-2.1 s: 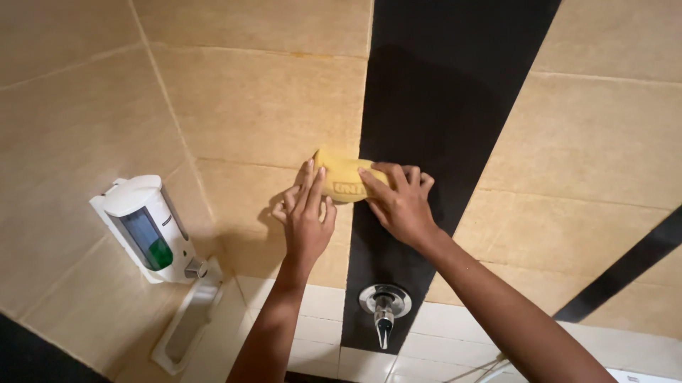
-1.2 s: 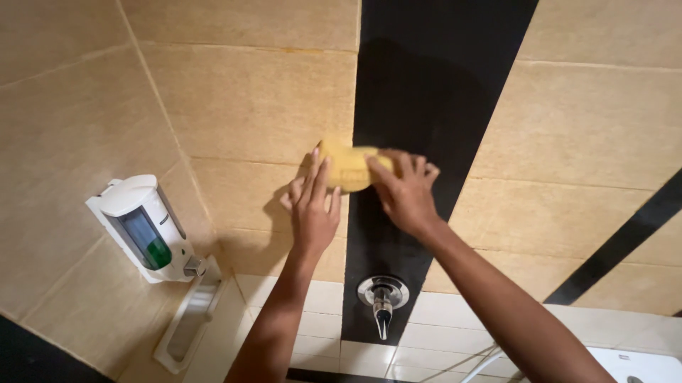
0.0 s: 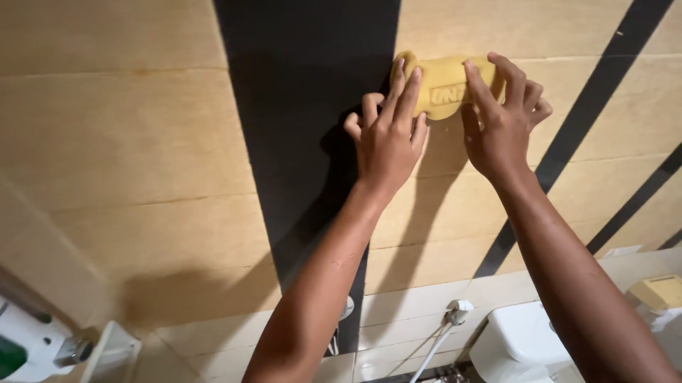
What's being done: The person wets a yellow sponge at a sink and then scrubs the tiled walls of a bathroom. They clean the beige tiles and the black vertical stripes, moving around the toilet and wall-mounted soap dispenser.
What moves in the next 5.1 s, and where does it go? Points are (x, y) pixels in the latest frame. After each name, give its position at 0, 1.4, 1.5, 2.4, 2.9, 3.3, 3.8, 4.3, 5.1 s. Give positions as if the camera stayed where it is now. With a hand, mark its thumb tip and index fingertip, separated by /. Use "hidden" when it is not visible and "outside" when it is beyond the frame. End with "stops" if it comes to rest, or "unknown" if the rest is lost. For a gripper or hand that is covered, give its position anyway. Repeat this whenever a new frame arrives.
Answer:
yellow sponge: (445, 85) (586, 108) (573, 132) (549, 177) (511, 229) (518, 234) (493, 252) (448, 255) (323, 276)
left hand: (421, 119)/(416, 70) (564, 135)/(582, 93) (554, 158)/(568, 121) (527, 204)/(535, 172) (500, 253)/(502, 228) (508, 259)/(504, 232) (491, 282)/(478, 251) (450, 287)/(431, 257) (322, 305)/(298, 278)
right hand: (467, 108)/(465, 74) (587, 134)/(601, 98) (573, 157)/(583, 125) (559, 192)/(569, 165) (523, 244)/(521, 223) (527, 252)/(529, 227) (499, 269)/(500, 246) (460, 269)/(457, 248) (338, 288)/(333, 270)

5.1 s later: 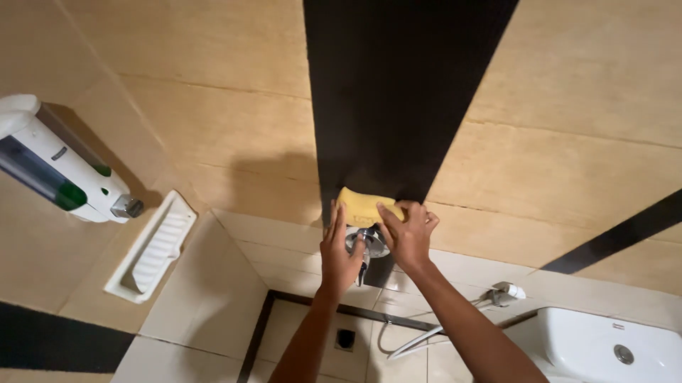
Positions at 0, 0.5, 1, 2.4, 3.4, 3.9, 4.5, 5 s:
yellow sponge: (368, 209) (347, 214) (331, 189) (419, 230) (439, 221) (433, 240) (410, 230) (409, 240)
left hand: (358, 236)/(340, 202) (336, 236)/(324, 206) (315, 212)/(306, 180) (399, 262)/(399, 227) (415, 254)/(414, 219) (411, 268)/(411, 237) (396, 262)/(386, 225) (394, 265)/(392, 237)
right hand: (380, 225)/(379, 205) (361, 229)/(358, 209) (347, 208)/(345, 187) (437, 239)/(433, 223) (457, 234)/(453, 215) (449, 252)/(445, 237) (421, 247)/(424, 227) (424, 254)/(424, 236)

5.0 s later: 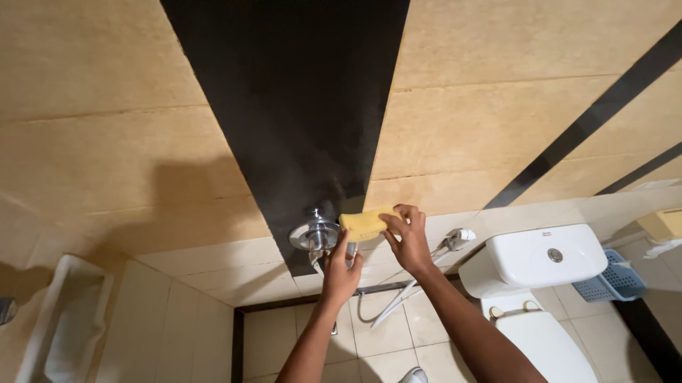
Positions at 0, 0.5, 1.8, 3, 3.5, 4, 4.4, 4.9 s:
yellow sponge: (367, 224) (401, 183) (447, 208) (481, 210) (550, 179) (537, 191) (537, 204) (627, 155)
left hand: (360, 254)/(349, 227) (390, 223)/(376, 186) (434, 238)/(426, 210) (464, 236)/(460, 217) (529, 209)/(524, 180) (521, 222)/(520, 195) (525, 229)/(519, 206) (613, 191)/(613, 154)
right hand: (385, 234)/(381, 217) (417, 197)/(424, 175) (461, 215)/(470, 197) (499, 216)/(505, 200) (563, 185)/(579, 166) (549, 200)/(556, 188) (550, 210)/(558, 195) (632, 164)/(654, 146)

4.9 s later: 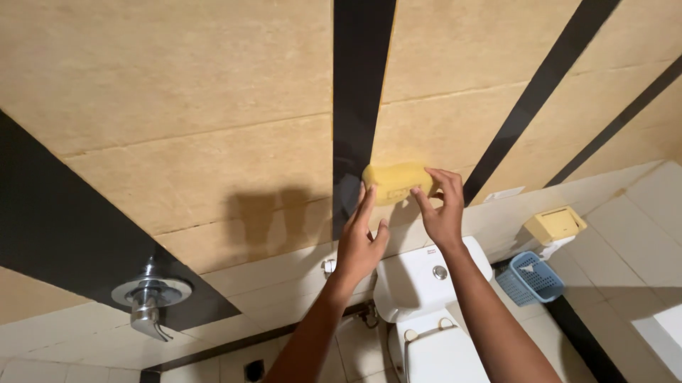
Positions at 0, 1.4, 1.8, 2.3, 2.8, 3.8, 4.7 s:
yellow sponge: (396, 182) (405, 205) (401, 234) (407, 267) (403, 369) outside (463, 305)
left hand: (383, 220)/(371, 185) (391, 243)/(383, 209) (389, 262)/(382, 234) (387, 293)/(378, 260) outside/(363, 358) outside (463, 343)/(416, 293)
right hand: (413, 189)/(426, 170) (423, 210)/(429, 195) (413, 242)/(419, 228) (427, 275)/(435, 256) outside/(439, 351) outside (480, 320)/(488, 282)

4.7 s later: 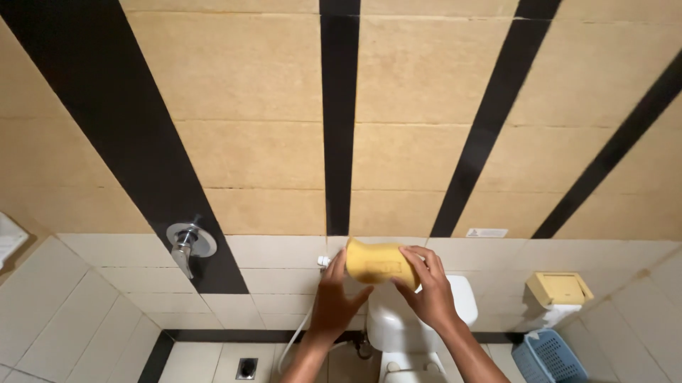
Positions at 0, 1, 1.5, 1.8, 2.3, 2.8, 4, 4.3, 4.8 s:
yellow sponge: (379, 263) (377, 134) (378, 139) (379, 140) (383, 160) (389, 187) (424, 165) (424, 170) (426, 190)
left hand: (372, 289)/(346, 244) (366, 157)/(352, 123) (364, 157)/(355, 131) (363, 158)/(357, 134) (370, 171)/(364, 156) (379, 199)/(371, 181) (409, 178)/(408, 156) (410, 183)/(409, 163) (412, 204)/(410, 188)
right hand: (394, 282)/(400, 248) (390, 149)/(397, 125) (393, 155)/(395, 135) (392, 156)/(394, 136) (398, 177)/(396, 160) (405, 200)/(403, 185) (438, 177)/(438, 163) (436, 184)/(436, 170) (440, 201)/(441, 187)

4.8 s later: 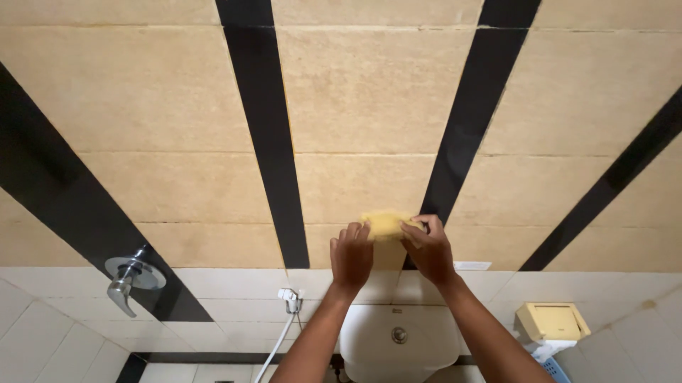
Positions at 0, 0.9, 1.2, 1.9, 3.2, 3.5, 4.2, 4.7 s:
yellow sponge: (386, 226) (436, 176) (438, 202) (442, 287) outside outside outside outside
left hand: (371, 242)/(368, 223) (417, 191)/(415, 165) (416, 215)/(419, 195) (425, 289)/(421, 269) outside outside outside outside
right hand: (402, 240)/(402, 224) (451, 192)/(458, 170) (451, 212)/(454, 199) (456, 298)/(462, 284) outside outside outside outside

